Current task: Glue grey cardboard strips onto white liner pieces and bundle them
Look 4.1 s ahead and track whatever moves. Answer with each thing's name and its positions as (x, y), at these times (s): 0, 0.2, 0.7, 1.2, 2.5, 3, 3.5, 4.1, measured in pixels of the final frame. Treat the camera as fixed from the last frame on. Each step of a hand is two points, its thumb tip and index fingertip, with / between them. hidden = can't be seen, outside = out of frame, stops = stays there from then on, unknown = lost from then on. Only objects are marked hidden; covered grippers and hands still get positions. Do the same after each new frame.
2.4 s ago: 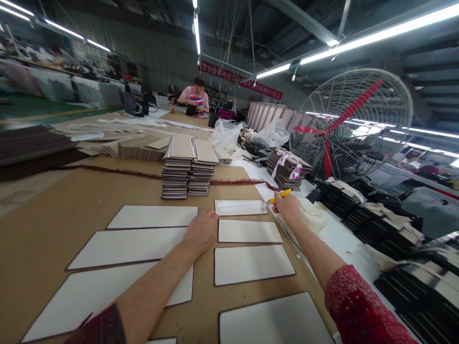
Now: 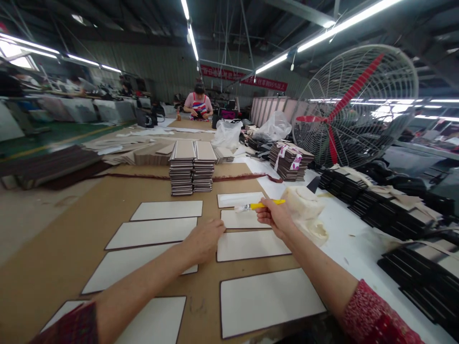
yellow-handled glue brush: (259, 205) (248, 205) (245, 208) (275, 207) (246, 216) (278, 213) (292, 210) (248, 229)
left hand: (214, 235)/(224, 231) (210, 240)/(223, 228) (211, 240)/(223, 230) (209, 240)/(223, 231) (209, 240)/(222, 232) (208, 240)/(222, 232) (211, 235)/(222, 228) (199, 279)/(220, 260)
right hand: (262, 199)/(259, 203) (250, 199)/(248, 203) (246, 202)/(245, 207) (272, 199)/(272, 207) (248, 209)/(246, 214) (277, 208)/(277, 214) (291, 206)/(289, 211) (250, 222)/(248, 228)

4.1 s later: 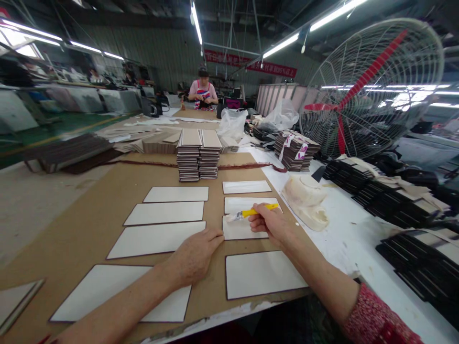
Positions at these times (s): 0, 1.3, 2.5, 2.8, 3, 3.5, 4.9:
yellow-handled glue brush: (252, 212) (294, 211) (310, 223) (310, 223) (293, 234) (265, 261) (320, 266)
left hand: (207, 254)/(225, 239) (208, 250)/(225, 241) (208, 252)/(225, 244) (209, 250)/(227, 244) (210, 289)/(233, 278) (212, 316)/(234, 296) (212, 312)/(231, 299)
right hand: (254, 205)/(252, 211) (295, 207)/(293, 210) (309, 217)/(309, 222) (314, 217)/(311, 219) (296, 226)/(291, 228) (268, 249)/(265, 256) (323, 256)/(317, 261)

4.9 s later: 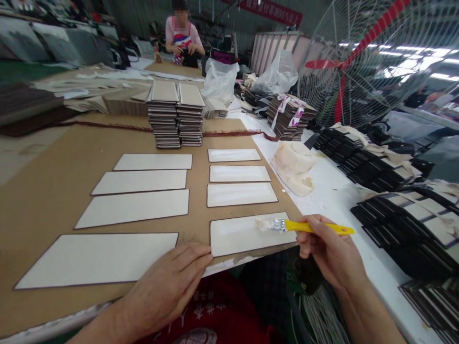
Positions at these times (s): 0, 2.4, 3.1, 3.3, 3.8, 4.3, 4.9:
yellow-handled glue brush: (302, 226) (249, 162) (138, 138) (136, 142) (152, 144) (187, 141) (183, 135)
left hand: (195, 269)/(214, 258) (105, 191)/(127, 185) (106, 182)/(123, 169) (104, 182)/(123, 169) (104, 183)/(123, 170) (104, 182)/(124, 171) (101, 181)/(119, 169)
right hand: (307, 217)/(299, 222) (250, 152)/(249, 157) (135, 132)/(137, 136) (134, 136)/(134, 141) (142, 136)/(147, 143) (178, 137)/(182, 142) (180, 131)/(179, 135)

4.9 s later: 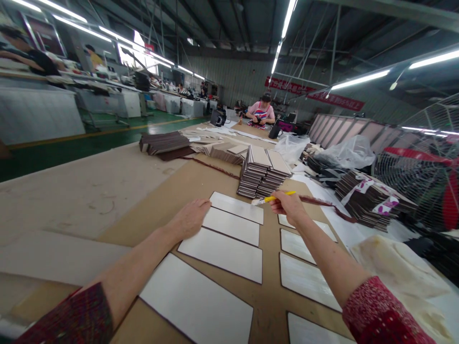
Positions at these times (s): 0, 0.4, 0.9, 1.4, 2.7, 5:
yellow-handled glue brush: (273, 198) (233, 194) (247, 200) (272, 210) (336, 209) (341, 222)
left hand: (200, 214)/(212, 207) (202, 213)/(211, 210) (202, 214)/(210, 210) (201, 214)/(210, 210) (214, 209)/(215, 205) (272, 228)/(282, 229)
right hand: (272, 194)/(270, 197) (232, 190)/(230, 193) (243, 193)/(243, 200) (268, 203)/(270, 211) (337, 204)/(335, 207) (336, 216)/(340, 220)

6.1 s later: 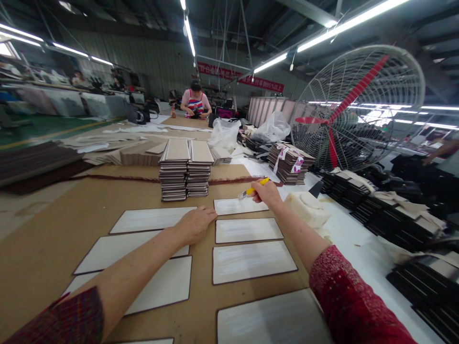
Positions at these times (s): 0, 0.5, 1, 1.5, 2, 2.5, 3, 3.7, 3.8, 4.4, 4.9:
yellow-handled glue brush: (253, 189) (245, 193) (236, 197) (253, 197) (257, 190) (164, 214) (121, 224) (133, 224) (140, 223) (191, 219) (157, 217)
left hand: (204, 223)/(217, 219) (204, 222)/(217, 219) (204, 222)/(217, 218) (205, 222)/(216, 219) (167, 228)/(184, 223) (31, 296)/(82, 270) (49, 290)/(81, 274) (49, 288)/(81, 273) (46, 290)/(81, 273) (40, 294)/(80, 271) (35, 295)/(73, 276)

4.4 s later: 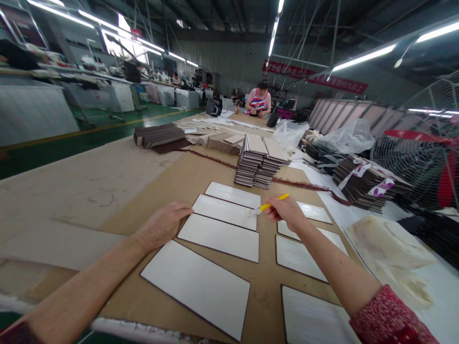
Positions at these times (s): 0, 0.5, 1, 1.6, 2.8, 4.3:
yellow-handled glue brush: (268, 205) (250, 194) (216, 199) (248, 205) (226, 211) (276, 228)
left hand: (179, 216)/(194, 212) (179, 216)/(193, 214) (181, 215)/(194, 214) (179, 217)/(193, 214) (172, 241)/(189, 239) (172, 251)/(186, 243)
right hand: (266, 201)/(267, 206) (252, 188)/(248, 192) (217, 192)/(216, 197) (246, 200)/(247, 205) (226, 203)/(225, 207) (271, 220)/(272, 227)

